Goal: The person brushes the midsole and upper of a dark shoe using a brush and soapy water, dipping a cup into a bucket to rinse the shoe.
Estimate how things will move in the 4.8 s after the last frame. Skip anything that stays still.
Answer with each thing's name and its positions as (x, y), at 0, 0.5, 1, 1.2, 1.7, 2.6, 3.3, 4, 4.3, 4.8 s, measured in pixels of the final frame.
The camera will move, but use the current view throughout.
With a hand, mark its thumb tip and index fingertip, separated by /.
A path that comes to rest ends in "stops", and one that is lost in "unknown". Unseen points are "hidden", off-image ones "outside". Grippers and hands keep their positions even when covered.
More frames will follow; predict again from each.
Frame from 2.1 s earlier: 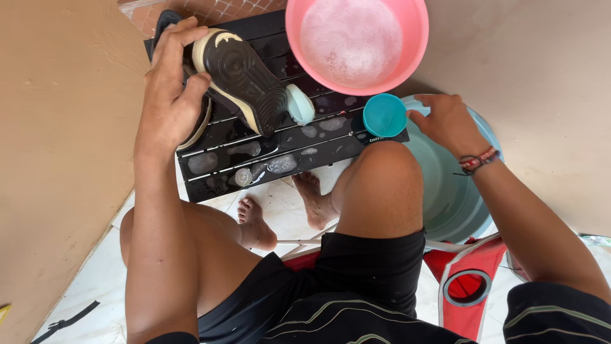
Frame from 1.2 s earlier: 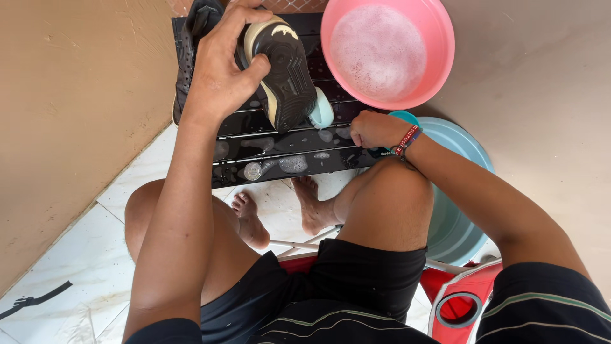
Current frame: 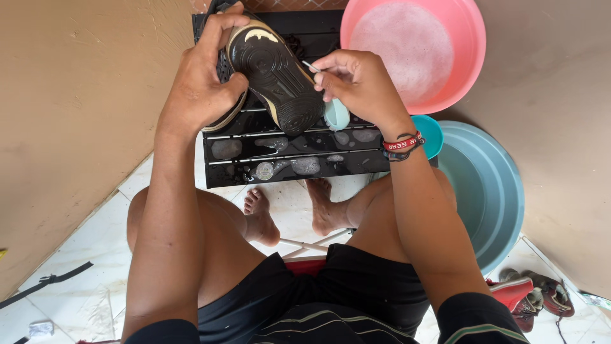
dark sneaker with cream midsole: (274, 76) (277, 72) (275, 70) (277, 70) (278, 72) (277, 77) (271, 88) stops
thin metal pick: (312, 68) (299, 68) (299, 74) (298, 67) (298, 75) (314, 78) (310, 91) (301, 86) stops
left hand: (234, 77)/(247, 25) (252, 71)/(253, 22) (253, 71)/(255, 19) (256, 67)/(259, 15) (245, 58)/(263, 15) (281, 64)/(270, 17) (279, 82)/(262, 30) (278, 78)/(269, 26) stops
right hand: (318, 77)/(314, 72) (306, 75)/(303, 76) (305, 85)/(306, 84) (304, 76)/(305, 77) (302, 84)/(303, 87) (323, 82)/(322, 91) (312, 93)/(309, 92) (311, 86)/(307, 94) (309, 87)/(304, 91) (312, 85)/(309, 91)

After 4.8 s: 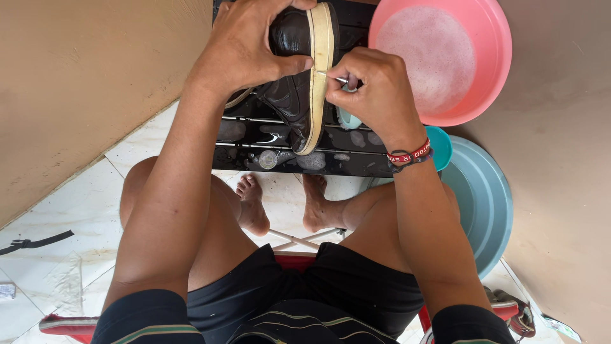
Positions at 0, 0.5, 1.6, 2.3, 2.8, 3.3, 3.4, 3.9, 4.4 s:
thin metal pick: (333, 77) (334, 86) (337, 85) (339, 77) (339, 84) (337, 87) (339, 80) (348, 74) (346, 71)
right hand: (341, 79)/(337, 85) (337, 86)/(330, 88) (340, 83)/(347, 91) (346, 72)/(341, 81) (341, 77)/(348, 92) (342, 83)/(348, 94) (347, 78)/(351, 90) (351, 64)/(351, 79) (349, 62)/(349, 76)

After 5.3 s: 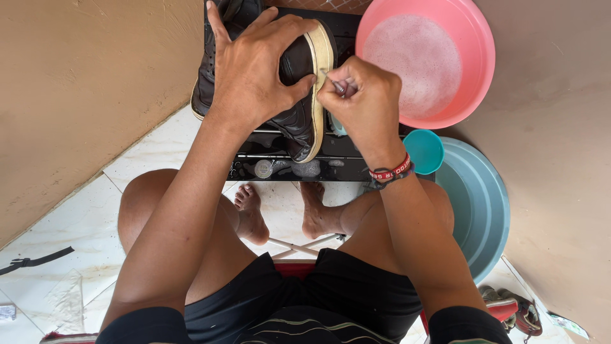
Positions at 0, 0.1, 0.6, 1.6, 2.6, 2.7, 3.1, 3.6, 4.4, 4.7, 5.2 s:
dark sneaker with cream midsole: (300, 94) (300, 93) (300, 92) (301, 92) (289, 88) (286, 88) (283, 88) (285, 89) (290, 93) (291, 94) (290, 104)
thin metal pick: (333, 83) (332, 81) (333, 86) (341, 83) (317, 110) (319, 119) (314, 123) (326, 100) (326, 106) (332, 103) (340, 98)
left hand: (308, 80)/(312, 28) (308, 81)/(312, 29) (307, 81)/(312, 29) (307, 84)/(311, 29) (292, 74)/(298, 22) (290, 71)/(294, 19) (285, 69)/(288, 19) (289, 74)/(288, 22) (271, 50)/(285, 21) (293, 45)/(295, 24) (308, 70)/(297, 47)
right hand: (339, 82)/(336, 86) (340, 83)/(336, 86) (337, 86)/(337, 90) (339, 79)/(335, 80) (322, 111)/(321, 111) (324, 120)/(323, 123) (322, 124)/(324, 128) (330, 104)/(330, 104) (333, 109)/(330, 112) (336, 107)/(336, 109) (343, 104)/(339, 105)

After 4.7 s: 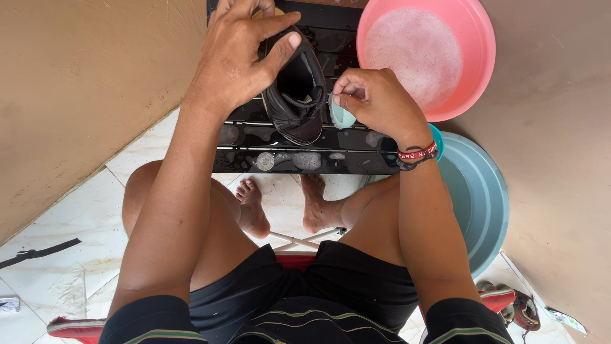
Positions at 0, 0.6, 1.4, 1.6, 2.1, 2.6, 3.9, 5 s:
dark sneaker with cream midsole: (294, 84) (292, 93) (292, 90) (294, 80) (316, 74) (336, 72) (319, 69) (316, 66)
thin metal pick: (334, 95) (342, 90) (305, 131) (303, 114) (332, 86) (344, 70) (329, 77) (322, 75)
left hand: (296, 35)/(298, 14) (311, 60)/(300, 37) (294, 28)/(274, 28) (281, 30)/(275, 22) (311, 53)/(313, 7) (337, 88)/(335, 20) (303, 77)/(317, 10) (296, 72)/(312, 8)
right hand: (337, 98)/(337, 100) (345, 95)/(341, 96) (308, 132)/(311, 135) (308, 113)/(307, 115) (335, 85)/(337, 91) (349, 68)/(349, 73) (332, 77)/(336, 84) (328, 72)/(327, 78)

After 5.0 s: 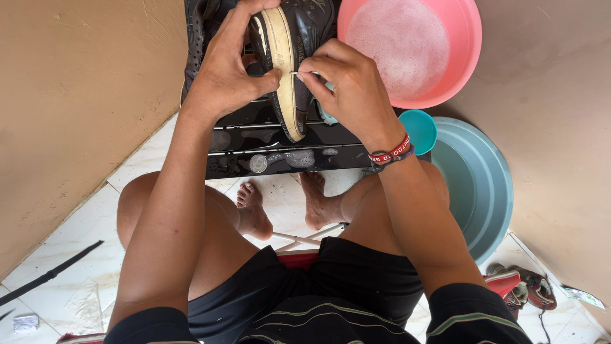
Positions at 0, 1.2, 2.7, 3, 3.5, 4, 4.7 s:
dark sneaker with cream midsole: (291, 65) (291, 62) (273, 57) (272, 57) (269, 55) (262, 58) (270, 119)
thin metal pick: (299, 74) (290, 101) (289, 103) (288, 103) (294, 112) (308, 95) (328, 84)
left hand: (272, 73)/(279, 7) (275, 72)/(280, 2) (255, 42)/outside (252, 43)/outside (254, 44)/outside (246, 52)/outside (249, 139)/(211, 95)
right hand: (304, 69)/(304, 76) (296, 98)/(303, 108) (303, 97)/(310, 110) (302, 96)/(306, 109) (303, 109)/(309, 119) (314, 94)/(314, 98) (338, 82)/(334, 87)

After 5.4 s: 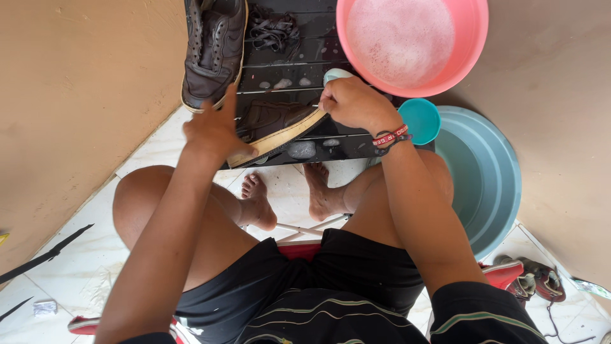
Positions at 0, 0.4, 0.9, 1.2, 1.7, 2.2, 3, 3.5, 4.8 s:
dark sneaker with cream midsole: (275, 130) (281, 130) (289, 127) stops
thin metal pick: (318, 105) (319, 101) (321, 112) (307, 124) (310, 126) (316, 122) hidden hidden hidden
left hand: (256, 156)/(231, 86) (273, 141)/(290, 104) (281, 134)/(314, 90) (281, 134)/(319, 100) (281, 132)/(319, 99) (279, 130)/(319, 99) (279, 127)/(320, 97) (277, 131)/(319, 98) (278, 136)/(319, 99)
right hand: (323, 103)/(326, 110) (325, 100)/(328, 103) (321, 120)/(323, 119) (311, 130)/(312, 132) (313, 131)/(314, 135) (319, 127)/(319, 131) (305, 134)/(310, 135) (311, 131)/(315, 134) (324, 122)/(325, 124)

